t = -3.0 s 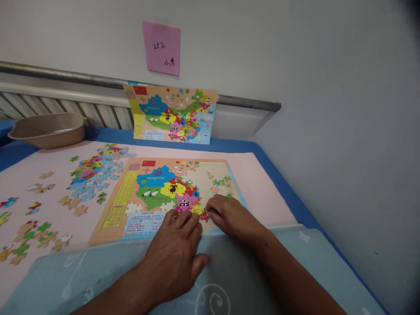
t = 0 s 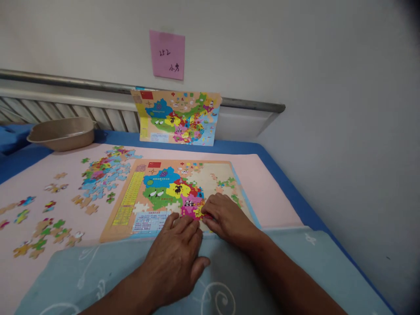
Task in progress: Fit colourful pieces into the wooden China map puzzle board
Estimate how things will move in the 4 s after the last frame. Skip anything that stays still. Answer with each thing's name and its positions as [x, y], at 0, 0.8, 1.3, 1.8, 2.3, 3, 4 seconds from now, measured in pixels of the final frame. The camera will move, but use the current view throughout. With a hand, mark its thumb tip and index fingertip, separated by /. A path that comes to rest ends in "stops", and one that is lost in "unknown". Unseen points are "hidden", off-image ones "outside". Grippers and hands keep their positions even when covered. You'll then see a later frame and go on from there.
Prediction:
left hand: [210, 260]/[203, 235] [210, 262]/[204, 235] [207, 251]/[202, 231] [211, 251]/[207, 226] [207, 248]/[204, 232] [208, 252]/[204, 239] [210, 244]/[204, 234]
right hand: [203, 219]/[205, 218] [203, 218]/[203, 217] [202, 219]/[204, 218] [202, 218]/[206, 219] [202, 218]/[206, 219] [210, 215]/[210, 214] [209, 215]/[210, 215]

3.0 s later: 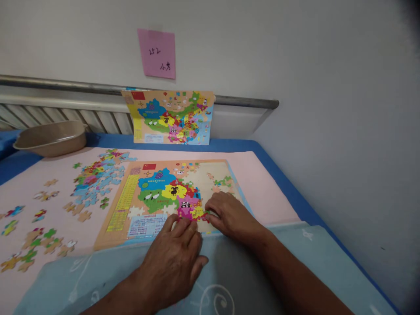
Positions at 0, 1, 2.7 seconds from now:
left hand: [206, 254]/[201, 241] [207, 245]/[202, 235] [208, 297]/[191, 308]
right hand: [207, 216]/[207, 214] [206, 215]/[207, 216] [230, 181]/[229, 183]

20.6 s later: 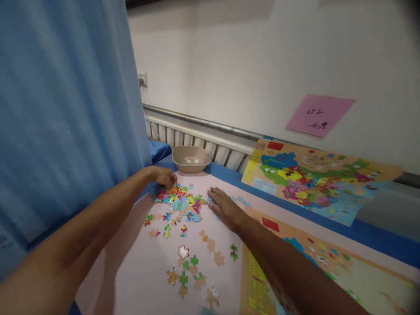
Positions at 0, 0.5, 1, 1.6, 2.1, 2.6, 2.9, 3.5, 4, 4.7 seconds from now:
pile of colourful loose puzzle pieces: [179, 201] hidden hidden [205, 248] [214, 245] [210, 246] [202, 255] [204, 251] [202, 252] [195, 243]
right hand: [210, 203]/[207, 194] [213, 202]/[207, 196] [230, 243]/[219, 227] outside/[198, 290] outside outside outside outside outside outside/[186, 306]

